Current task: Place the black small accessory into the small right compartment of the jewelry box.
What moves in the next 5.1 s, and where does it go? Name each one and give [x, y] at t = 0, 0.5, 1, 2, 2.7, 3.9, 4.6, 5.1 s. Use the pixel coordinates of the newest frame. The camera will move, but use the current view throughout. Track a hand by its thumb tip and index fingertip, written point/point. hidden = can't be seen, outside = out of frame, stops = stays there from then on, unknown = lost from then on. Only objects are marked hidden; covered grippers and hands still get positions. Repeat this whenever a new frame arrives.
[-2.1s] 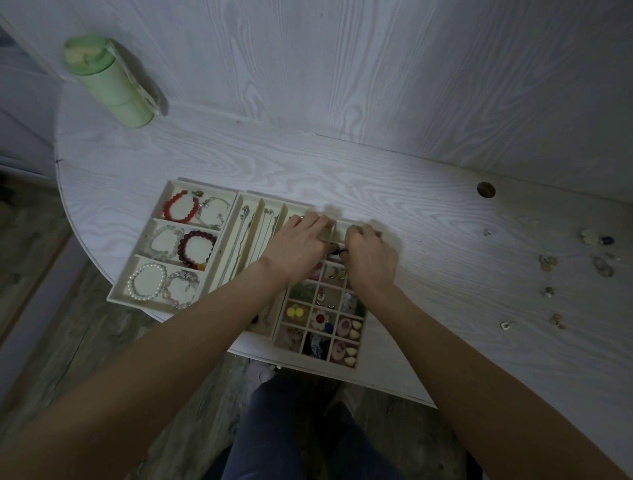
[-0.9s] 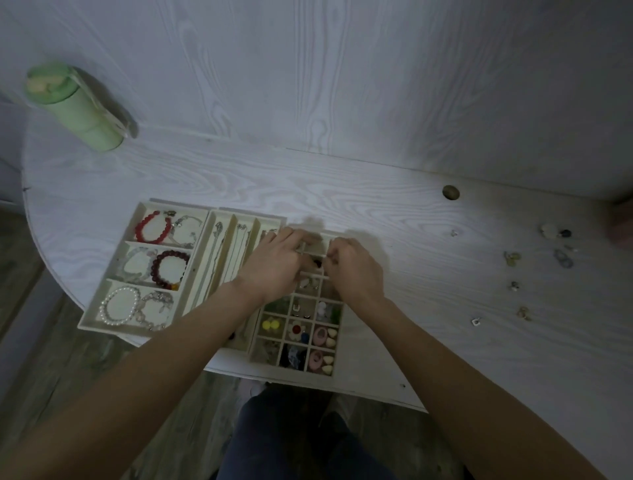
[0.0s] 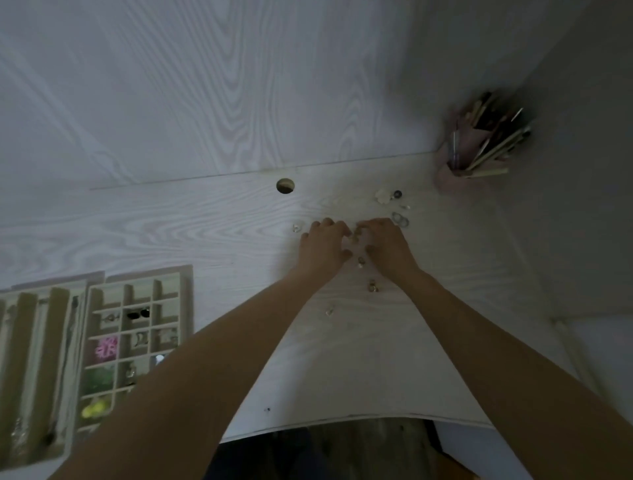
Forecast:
round black and gold earring: hidden hidden [330, 238] [101, 306] [125, 324] hidden [131, 325] [131, 325]
round black and gold earring: hidden hidden [367, 245] [143, 298] [139, 304] [135, 302] [127, 309] [134, 320]
left hand: [347, 249]/[346, 229] [351, 227]/[350, 227] [324, 230]/[330, 235] [94, 313]/[92, 303] [110, 327]/[115, 322] [124, 318]/[127, 311] [98, 330]/[113, 299] [96, 341]/[106, 288]
right hand: [371, 246]/[360, 229] [367, 235]/[368, 233] [372, 247]/[369, 244] [161, 297]/[151, 290] [158, 301]/[145, 300] [149, 301]/[140, 298] [143, 303]/[135, 305] [142, 313]/[132, 315]

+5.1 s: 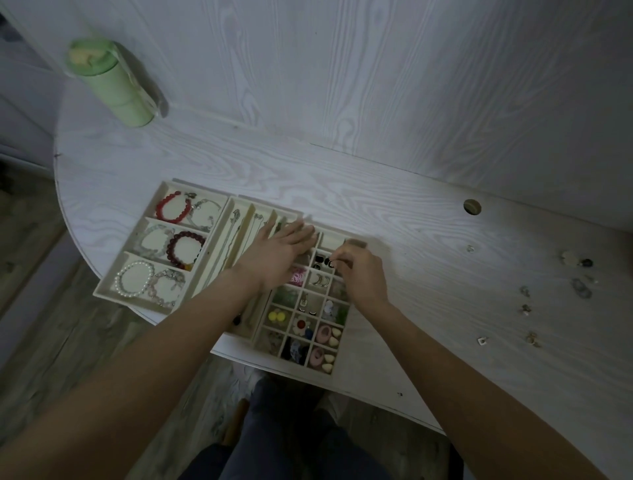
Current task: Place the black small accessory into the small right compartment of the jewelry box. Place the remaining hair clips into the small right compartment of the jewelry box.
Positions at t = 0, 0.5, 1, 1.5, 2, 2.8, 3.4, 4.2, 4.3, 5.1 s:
small silver earring: [471, 247] [471, 247] [471, 247] [471, 247] [471, 247] [471, 247] hidden hidden hidden [286, 254]
small silver earring: [524, 291] [524, 291] [524, 291] [524, 291] [524, 291] [524, 291] hidden hidden hidden [333, 261]
left hand: [295, 265]/[318, 228] [297, 264]/[313, 219] [290, 262]/[318, 224] [288, 261]/[318, 230] [299, 275]/[324, 260] [347, 247]/[362, 236] [475, 284]/[477, 243] [454, 260]/[466, 249] [451, 266]/[451, 258] [282, 251]/[284, 248]
right hand: [336, 261]/[328, 258] [335, 261]/[329, 262] [335, 263]/[327, 271] [339, 268]/[332, 276] [342, 264]/[328, 277] [398, 274]/[392, 261] [519, 300]/[532, 279] [483, 282]/[481, 279] [474, 285]/[472, 282] [336, 259]/[333, 260]

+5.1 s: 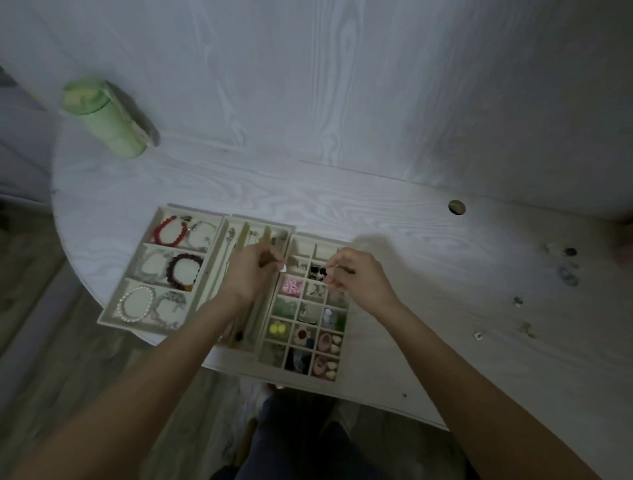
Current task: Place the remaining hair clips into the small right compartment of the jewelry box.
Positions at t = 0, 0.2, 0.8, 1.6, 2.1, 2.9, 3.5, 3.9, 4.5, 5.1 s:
small silver earring: [327, 270] [319, 269] [327, 263] [324, 260] [327, 259] [326, 259] [329, 257] [318, 258] [317, 260] [303, 265]
left hand: [278, 265]/[280, 262] [276, 264]/[279, 265] [295, 265]/[293, 262] [277, 277]/[295, 264] [286, 277]/[298, 263] [290, 281]/[305, 264] [278, 273]/[295, 257] [282, 278]/[297, 262] [278, 274]/[297, 261] [270, 273]/[292, 250]
right hand: [330, 268]/[327, 270] [325, 265]/[320, 268] [333, 258]/[327, 261] [329, 255]/[323, 256] [331, 256]/[326, 257] [330, 256]/[324, 257] [334, 253]/[328, 253] [318, 257]/[319, 259] [326, 257]/[314, 256] [306, 266]/[301, 268]

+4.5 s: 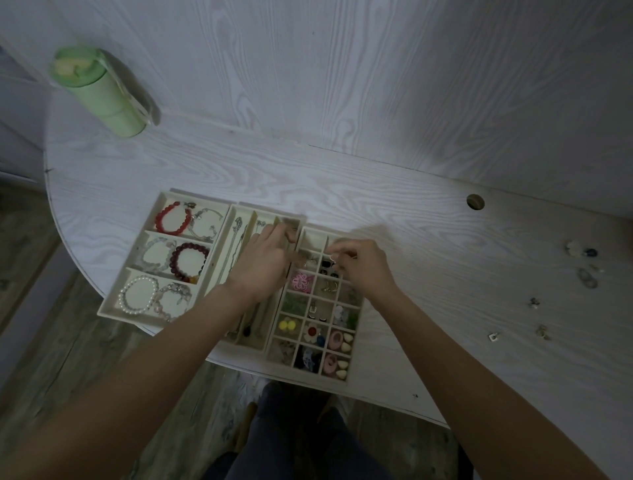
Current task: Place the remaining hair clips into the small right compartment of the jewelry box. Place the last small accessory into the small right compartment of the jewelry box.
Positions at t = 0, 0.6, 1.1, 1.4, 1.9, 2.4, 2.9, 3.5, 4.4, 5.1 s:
small silver earring: [329, 255] [315, 259] [313, 262] stops
silver hoop earring: [584, 274] [584, 274] [584, 274] [584, 274] [584, 274] [584, 274] [584, 274] [584, 274] hidden [500, 240]
silver hoop earring: [590, 282] [590, 282] [590, 282] [590, 282] [590, 282] [590, 282] [590, 282] [590, 282] hidden [546, 280]
left hand: [288, 269]/[308, 256] [280, 268]/[303, 243] [279, 264]/[298, 242] [278, 266]/[300, 242] [280, 264]/[304, 245] [280, 265]/[299, 251] [281, 269]/[301, 249] [428, 236]/[436, 221] [593, 272]/[591, 271] [502, 246]/[513, 246]
right hand: [339, 252]/[327, 251] [318, 261]/[313, 264] [320, 264]/[312, 271] [324, 252]/[319, 257] [321, 266]/[314, 264] [319, 268]/[318, 261] [320, 264]/[315, 258] [457, 272]/[450, 258] [595, 286]/[594, 283] [543, 277]/[540, 277]

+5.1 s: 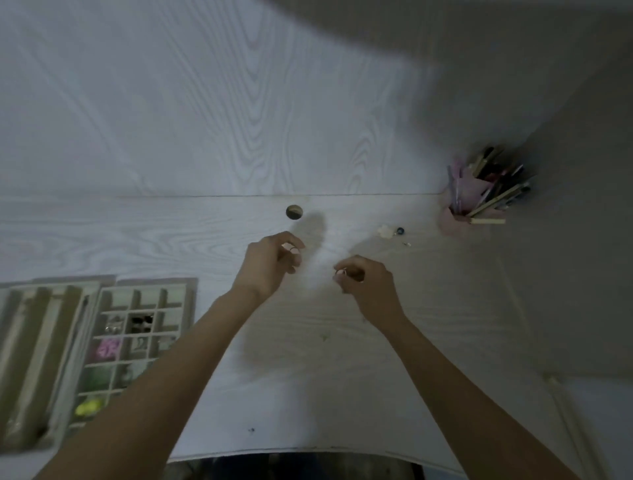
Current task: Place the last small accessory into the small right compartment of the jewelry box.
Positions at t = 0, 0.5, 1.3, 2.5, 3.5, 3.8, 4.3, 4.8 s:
silver hoop earring: [291, 248] [94, 257] [116, 298] hidden [118, 302] stops
silver hoop earring: [341, 273] [159, 269] [137, 277] [131, 289] [114, 295] [115, 300] [108, 302] [111, 304]
left hand: [290, 255]/[300, 251] [93, 267]/[94, 259] [115, 312]/[112, 285] [108, 297]/[117, 287] [85, 303]/[111, 293] [50, 319]/[79, 316] [62, 300]/[98, 289] [74, 302]/[96, 292]
right hand: [337, 272]/[335, 272] [161, 274]/[148, 267] [138, 279]/[130, 272] [135, 291]/[128, 284] [119, 290]/[116, 291] [120, 295]/[125, 290] [132, 293]/[129, 287] [130, 302]/[133, 297]

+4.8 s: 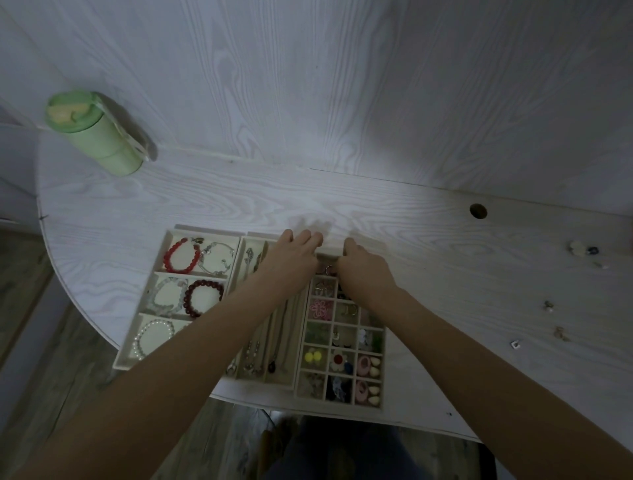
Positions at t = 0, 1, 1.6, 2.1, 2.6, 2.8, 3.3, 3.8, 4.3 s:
small gold earring: [548, 306] [548, 306] [548, 306] [548, 306] [548, 305] [540, 308] [549, 306] [559, 304] [484, 279]
small gold earring: [560, 334] [560, 334] [560, 334] [560, 334] [561, 330] [555, 333] [566, 324] [579, 313] [495, 284]
left hand: [306, 261]/[313, 255] [307, 265]/[313, 261] [418, 255]/[424, 243] [539, 320]/[557, 289] [548, 324]/[561, 303] [540, 322]/[551, 305] [546, 313]/[540, 313] [566, 308]/[582, 305] [492, 286]/[498, 284]
right hand: [345, 271]/[341, 266] [347, 273]/[341, 270] [454, 272]/[441, 256] [581, 341]/[578, 308] [561, 338]/[560, 323] [559, 339]/[558, 331] [557, 335]/[558, 334] [579, 315]/[588, 310] [495, 282]/[491, 287]

